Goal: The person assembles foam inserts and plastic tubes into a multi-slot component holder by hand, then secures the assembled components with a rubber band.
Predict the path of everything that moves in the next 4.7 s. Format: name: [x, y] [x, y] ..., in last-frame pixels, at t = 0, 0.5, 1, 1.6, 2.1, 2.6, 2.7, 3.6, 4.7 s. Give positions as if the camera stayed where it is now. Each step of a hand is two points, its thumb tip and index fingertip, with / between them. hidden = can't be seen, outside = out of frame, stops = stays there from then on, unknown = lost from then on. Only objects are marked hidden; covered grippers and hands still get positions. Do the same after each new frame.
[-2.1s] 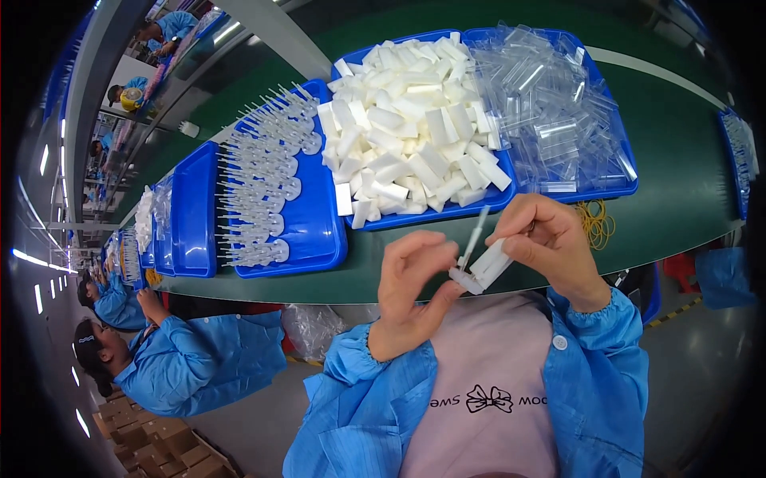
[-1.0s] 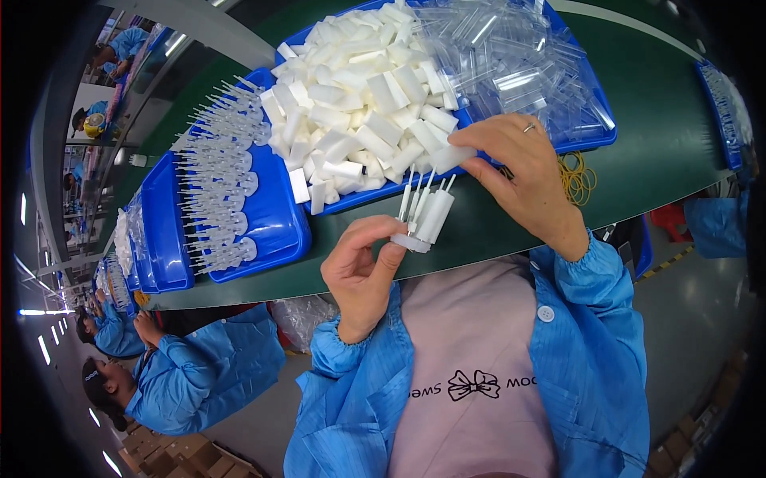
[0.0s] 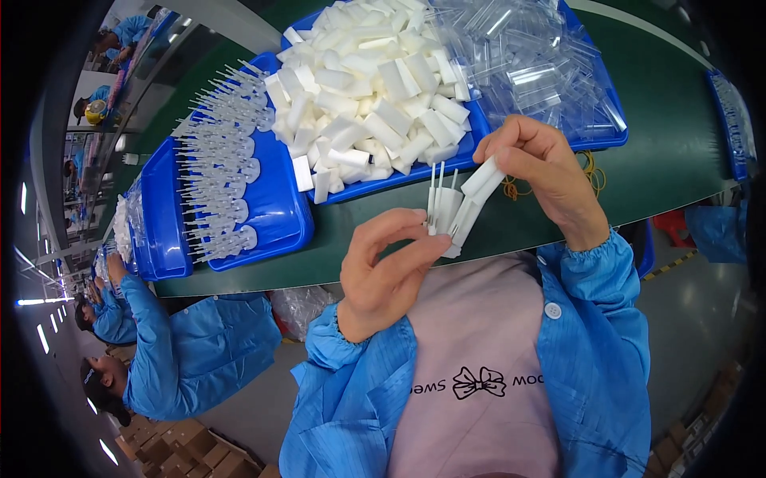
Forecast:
white multi-prong plastic holder: [444, 229] [457, 240] [456, 232] [404, 215] [417, 216] [422, 213] [424, 213] [410, 214] [421, 222]
white foam insert: [482, 180] [500, 202] [474, 231] [419, 203] hidden hidden hidden hidden hidden
white foam insert: hidden hidden hidden [395, 115] [424, 122] [443, 155] [439, 180] [427, 202] hidden
white foam insert: hidden hidden hidden hidden [404, 76] [404, 76] [404, 76] [390, 82] [404, 148]
left hand: [429, 251]/[437, 242] [437, 253]/[437, 237] [439, 246]/[431, 218] [391, 233]/[386, 214] [408, 248]/[413, 229] [409, 253]/[424, 227] [410, 254]/[429, 230] [394, 232]/[382, 214] [413, 254]/[407, 236]
right hand: [496, 159]/[494, 160] [504, 175]/[508, 173] [480, 216]/[478, 204] [394, 129]/[392, 108] [418, 105]/[397, 94] [444, 125]/[442, 131] [440, 147]/[438, 147] [401, 104]/[400, 61] [407, 126]/[386, 126]

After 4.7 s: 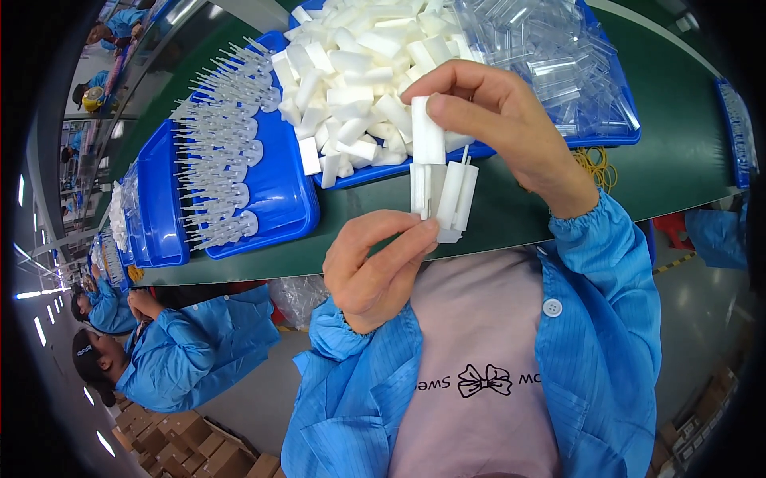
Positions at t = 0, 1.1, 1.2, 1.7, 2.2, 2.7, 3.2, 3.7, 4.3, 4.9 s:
white multi-prong plastic holder: [440, 209] [456, 216] [438, 208] [430, 223] [441, 209] [468, 195] [468, 194] [465, 199] [471, 201] [467, 195]
white foam insert: [427, 130] [441, 223] hidden hidden hidden hidden hidden hidden hidden hidden
clear plastic tube: hidden hidden hidden hidden [520, 176] [512, 182] [507, 179] [497, 184] [497, 192] [505, 191]
left hand: [429, 243]/[427, 223] [483, 256]/[432, 152] [468, 246]/[430, 153] [458, 228]/[448, 175] [455, 229]/[432, 173] [469, 215]/[456, 176] [469, 210]/[458, 185] [463, 210]/[457, 189] [467, 209]/[467, 196] [462, 207]/[464, 194]
right hand: [433, 107]/[409, 106] [464, 224]/[434, 171] [488, 209]/[489, 150] [531, 155]/[524, 136] [526, 176]/[530, 151] [520, 180]/[525, 161] [517, 170]/[519, 159] [509, 179]/[510, 167] [507, 189]/[514, 176] [506, 191]/[511, 181]

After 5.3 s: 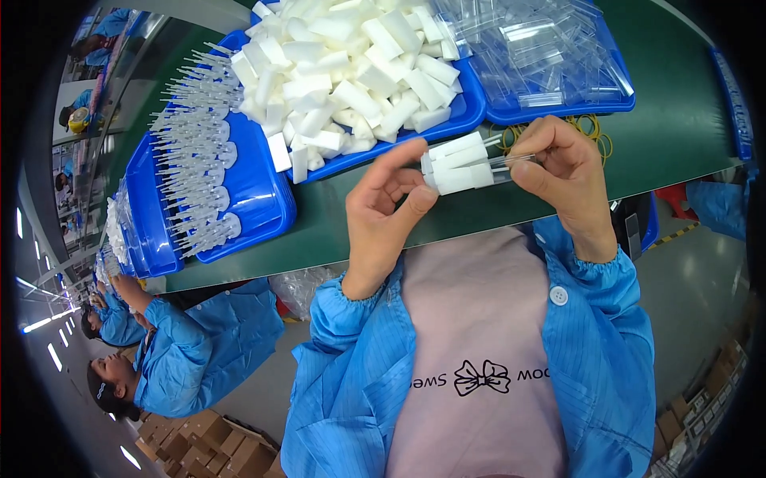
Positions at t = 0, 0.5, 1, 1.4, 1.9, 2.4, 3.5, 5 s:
white multi-prong plastic holder: [452, 166] [456, 190] [474, 213] [457, 185] [429, 176] [437, 175] [445, 195] [466, 212]
clear plastic tube: [500, 171] [512, 193] [493, 223] [474, 199] [444, 183] [460, 189] hidden hidden
clear plastic tube: hidden hidden hidden hidden hidden [513, 109] [508, 166] [480, 229]
left hand: [434, 195]/[414, 142] [446, 229]/[420, 179] [463, 261]/[435, 202] [448, 225]/[417, 166] [416, 211]/[386, 151] [425, 220]/[402, 154] [428, 232]/[411, 174] [453, 249]/[444, 203]
right hand: [514, 168]/[520, 156] [527, 200]/[534, 173] [521, 224]/[537, 208] [511, 183]/[512, 168] [484, 89]/[486, 72] [545, 105]/[545, 46] [510, 177]/[503, 130] [503, 244]/[511, 225]

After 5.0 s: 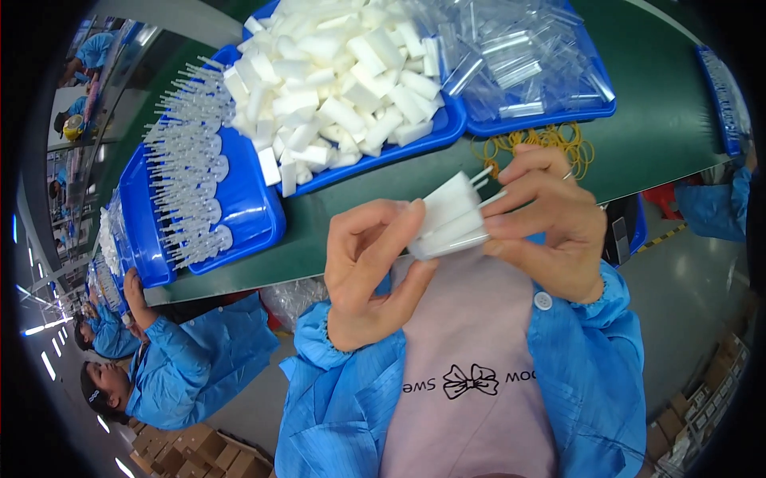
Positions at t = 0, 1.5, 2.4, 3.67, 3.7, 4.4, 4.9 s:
white multi-prong plastic holder: [448, 220] [411, 197] [421, 208] [419, 205] [420, 206] [433, 186] [446, 197]
clear plastic tube: hidden [450, 172] [462, 180] [460, 174] [460, 177] [480, 161] [477, 190]
left hand: [437, 257]/[425, 211] [423, 234]/[395, 188] [427, 235]/[411, 194] [423, 229]/[413, 196] [423, 230]/[414, 199] [418, 225]/[395, 175] [433, 242]/[402, 192]
right hand: [485, 250]/[491, 231] [486, 177]/[458, 150] [494, 165]/[489, 149] [481, 152]/[468, 136] [479, 154]/[465, 139] [500, 153]/[486, 114] [504, 181]/[511, 165]

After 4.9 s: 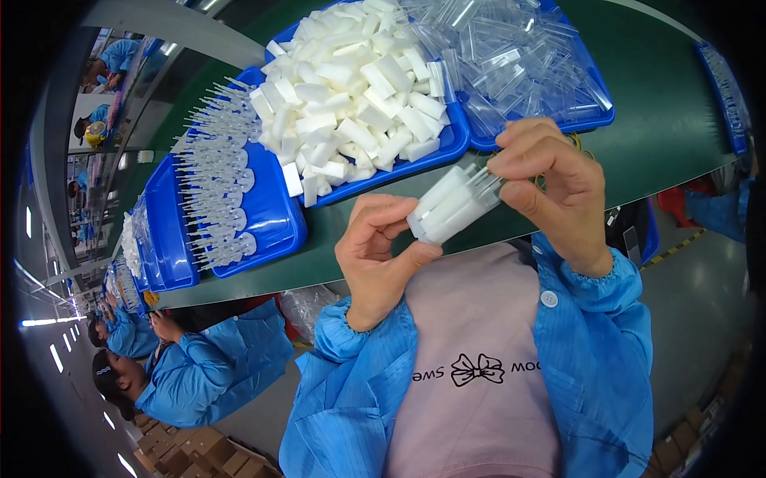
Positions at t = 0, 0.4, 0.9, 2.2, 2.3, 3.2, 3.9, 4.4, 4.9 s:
white multi-prong plastic holder: [449, 207] [445, 213] [421, 177] [419, 187] [419, 187] [390, 191] [439, 210] [445, 208] [445, 207]
clear plastic tube: [472, 198] [455, 220] [434, 183] hidden hidden hidden hidden hidden hidden
clear plastic tube: hidden hidden hidden [453, 107] [456, 102] [483, 204] [494, 173] [484, 175] [488, 188]
left hand: [438, 248]/[410, 202] [442, 256]/[412, 209] [416, 214]/[393, 177] [411, 219]/[380, 171] [411, 218]/[380, 171] [386, 225]/[351, 179] [429, 247]/[420, 197] [431, 243]/[432, 198] [432, 243]/[439, 204]
right hand: [496, 189]/[501, 174] [481, 214]/[487, 203] [459, 128]/[447, 104] [453, 120]/[453, 103] [460, 117]/[456, 99] [487, 228]/[477, 199] [492, 189]/[485, 137] [496, 177]/[486, 155] [488, 169]/[514, 181]

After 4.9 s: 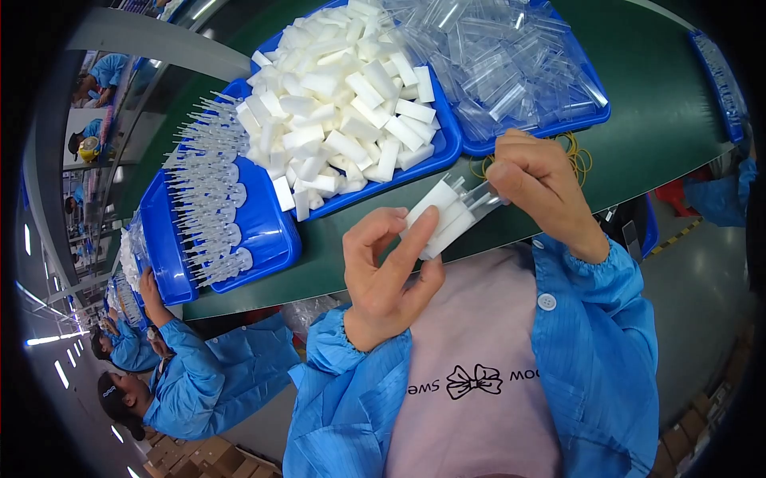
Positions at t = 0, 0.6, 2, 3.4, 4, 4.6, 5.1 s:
white multi-prong plastic holder: [439, 219] [440, 219] [449, 205] [413, 199] [412, 205] [422, 212] [431, 223]
clear plastic tube: [482, 198] [469, 209] [458, 218] hidden hidden hidden hidden
clear plastic tube: hidden hidden hidden [447, 49] [466, 153] [458, 172] [460, 189]
left hand: [427, 255]/[433, 217] [429, 254]/[432, 216] [431, 238]/[418, 194] [404, 233]/[370, 184] [415, 245]/[376, 199] [427, 251]/[397, 212] [433, 262]/[417, 229]
right hand: [482, 179]/[509, 188] [467, 202]/[499, 187] [479, 204]/[488, 195] [460, 55]/[447, 38] [481, 152]/[472, 116] [466, 182]/[468, 137] [465, 209]/[460, 158]

